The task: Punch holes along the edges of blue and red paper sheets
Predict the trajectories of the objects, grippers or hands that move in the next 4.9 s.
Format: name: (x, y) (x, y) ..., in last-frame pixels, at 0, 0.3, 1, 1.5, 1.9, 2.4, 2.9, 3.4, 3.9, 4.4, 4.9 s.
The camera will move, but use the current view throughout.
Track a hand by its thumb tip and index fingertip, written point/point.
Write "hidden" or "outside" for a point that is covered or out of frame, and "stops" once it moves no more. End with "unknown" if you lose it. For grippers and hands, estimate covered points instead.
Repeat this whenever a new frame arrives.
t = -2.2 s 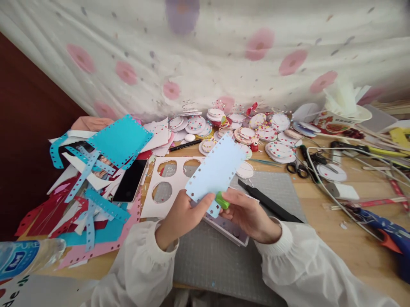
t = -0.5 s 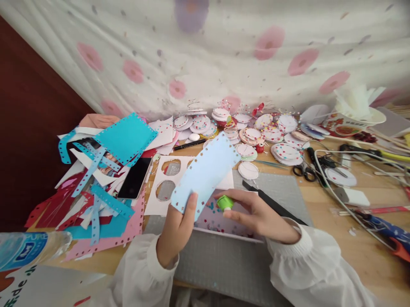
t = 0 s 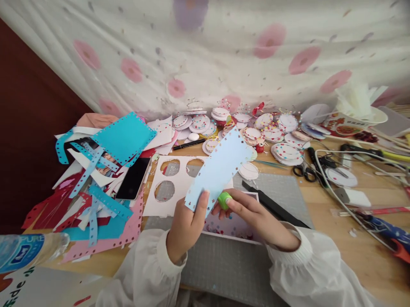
light blue punched paper sheet: (215, 173) (220, 172) (235, 181) (242, 180) (239, 177) (183, 186) (173, 189) (141, 209) (179, 239) (185, 250) (190, 255)
small green craft punch: (224, 200) (225, 197) (230, 205) (230, 205) (230, 201) (242, 226) (250, 221) (245, 204) (252, 207) stops
shallow pale pink box: (229, 223) (229, 223) (229, 223) (229, 223) (229, 223) (229, 223) (208, 207) (194, 173) stops
black utility knife: (274, 206) (274, 206) (274, 206) (274, 206) (274, 206) (274, 206) (274, 206) (274, 206) (273, 216) (287, 235) (246, 288)
right hand: (226, 200)/(219, 207) (226, 200)/(219, 201) (231, 210)/(222, 202) (232, 210)/(227, 204) (229, 206)/(222, 203) (242, 238)/(232, 218) (245, 233)/(241, 210) (239, 210)/(238, 195) (269, 219)/(263, 208) (284, 238)/(283, 217) outside/(250, 271)

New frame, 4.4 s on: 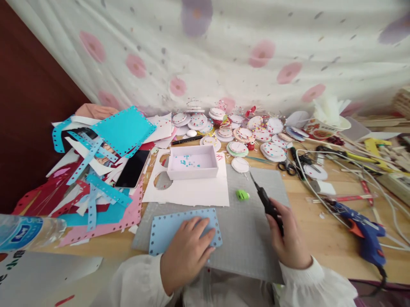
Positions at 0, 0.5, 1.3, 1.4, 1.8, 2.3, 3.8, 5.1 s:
light blue punched paper sheet: (183, 230) (187, 235) (185, 236) (185, 236) (186, 238) (186, 238) (182, 198) (179, 210)
small green craft punch: (243, 194) (243, 194) (243, 194) (243, 194) (243, 194) (243, 194) (243, 194) (250, 184)
shallow pale pink box: (193, 162) (193, 162) (193, 162) (193, 162) (193, 162) (193, 162) (193, 162) (215, 194)
black utility knife: (270, 209) (239, 252) (227, 247) (229, 253) (238, 272) outside (275, 229) hidden
left hand: (212, 246)/(216, 231) (216, 237)/(215, 217) (212, 235)/(214, 217) (212, 235)/(214, 217) (213, 236)/(215, 218) (224, 253)/(214, 219) (176, 178)/(182, 173) (196, 194)/(191, 200)
right hand: (268, 217)/(268, 199) (250, 274)/(240, 244) (238, 270)/(225, 233) (243, 278)/(230, 239) (256, 303)/(240, 258) outside/(265, 283) (255, 216)/(251, 211) (253, 180)/(245, 171)

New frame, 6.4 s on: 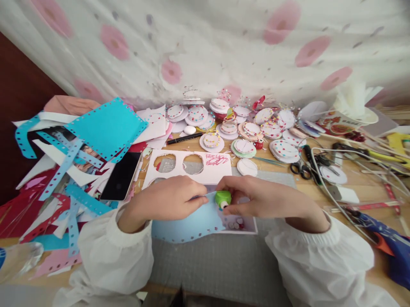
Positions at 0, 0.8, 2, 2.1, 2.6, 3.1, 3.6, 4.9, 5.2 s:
light blue punched paper sheet: (186, 223) (189, 224) (187, 223) (185, 223) (189, 213) (178, 229) (180, 221) hidden (176, 231)
small green craft punch: (223, 199) (229, 194) (220, 198) (218, 196) (213, 204) (206, 200) (214, 200) stops
left hand: (205, 200)/(192, 209) (214, 194)/(200, 206) (206, 196)/(201, 204) (204, 195)/(201, 203) (205, 215)/(200, 198) (212, 220)/(197, 202) (203, 211)/(191, 207) unknown
right hand: (226, 211)/(216, 199) (228, 207)/(222, 195) (213, 212)/(214, 198) (212, 210)/(212, 197) (213, 214)/(210, 205) (209, 208)/(205, 205) (212, 213)/(210, 199) (209, 216)/(208, 204) (208, 212)/(206, 200)

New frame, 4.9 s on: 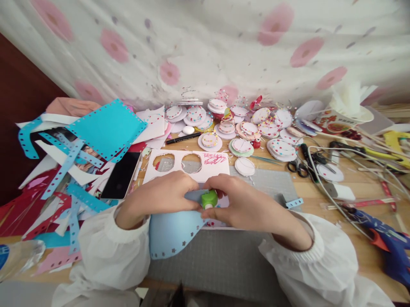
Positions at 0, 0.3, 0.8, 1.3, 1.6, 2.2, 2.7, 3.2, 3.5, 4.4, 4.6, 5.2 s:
light blue punched paper sheet: hidden (174, 226) (195, 202) (171, 214) (176, 215) (173, 215) (172, 218) (172, 219) (172, 217) (167, 215) (170, 212) (188, 212)
small green craft punch: (209, 200) (208, 198) (205, 199) (206, 187) (209, 196) (208, 198) (207, 196) (206, 196) (206, 194) (197, 195) (202, 190) (229, 201)
right hand: (205, 212)/(204, 200) (204, 208)/(202, 197) (206, 209)/(204, 202) (207, 196)/(205, 194) (208, 208)/(203, 195) (204, 208)/(205, 198) (203, 209)/(200, 198) (203, 208)/(201, 199) (201, 205)/(202, 197) (202, 202)/(201, 203) (204, 198)/(202, 197) (230, 211)/(224, 206)

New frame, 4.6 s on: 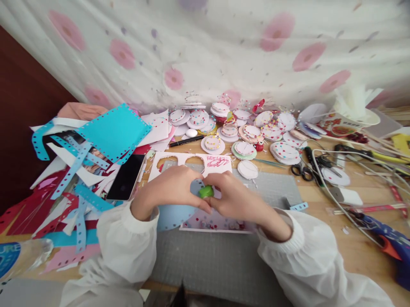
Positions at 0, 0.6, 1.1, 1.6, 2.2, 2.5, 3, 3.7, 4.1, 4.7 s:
light blue punched paper sheet: (174, 213) (192, 213) (212, 286) (194, 285) (176, 265) (181, 258) (179, 249) (178, 252) stops
small green craft punch: (206, 192) (233, 204) (238, 206) (254, 218) (251, 220) (255, 213) stops
shallow pale pink box: (215, 218) (215, 218) (215, 218) (216, 207) (217, 173) stops
black utility knife: (287, 204) (287, 204) (287, 204) (287, 204) (287, 204) (309, 249) (301, 269) (239, 278) (246, 281) (294, 242)
left hand: (211, 213)/(202, 191) (207, 201)/(209, 201) (215, 264)/(221, 269) (207, 234)/(202, 223) (203, 235)/(202, 232) (208, 227)/(212, 202) (202, 261)/(212, 234) (201, 263)/(210, 235) (200, 263)/(210, 235) (195, 263)/(206, 251)
right hand: (207, 200)/(205, 199) (234, 213)/(227, 208) (234, 212)/(237, 212) (252, 228)/(242, 220) (246, 226)/(243, 211) (286, 233)/(291, 217) (294, 274)/(291, 246) (245, 283)/(232, 250) (260, 303)/(243, 264) (295, 250)/(295, 227)

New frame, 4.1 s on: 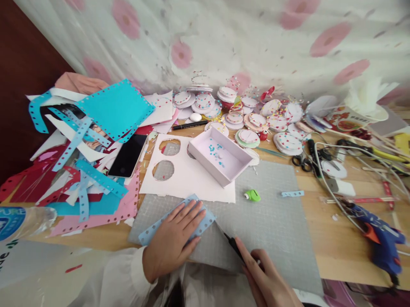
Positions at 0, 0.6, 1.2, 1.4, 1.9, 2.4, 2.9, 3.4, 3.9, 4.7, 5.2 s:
light blue punched paper sheet: (177, 225) (175, 224) (236, 250) (235, 245) (237, 242) (234, 246) (231, 244) (234, 250) (252, 230) (261, 218) (236, 229)
shallow pale pink box: (220, 156) (220, 156) (220, 156) (220, 156) (220, 156) (220, 156) (220, 156) (220, 156) (220, 156) (208, 180) (216, 181)
black utility knife: (239, 252) (287, 221) (302, 234) stops
left hand: (197, 236)/(208, 213) (193, 234)/(204, 225) (202, 203)/(205, 201) (200, 201)/(199, 206) (203, 196)/(203, 202) (199, 203)/(198, 213) (188, 203)/(191, 210) (139, 168)/(135, 172) (199, 165)/(206, 152) (202, 194)/(199, 197) (220, 208)/(226, 202)
right hand: (249, 271)/(237, 238) (286, 229)/(289, 210) (221, 222)/(223, 227) (221, 221)/(224, 228) (224, 220)/(227, 227) (225, 227)/(223, 228) (223, 226)/(227, 231) (224, 235)/(240, 237) (257, 221)/(251, 215) (264, 212)/(259, 213) (243, 227)/(231, 226)

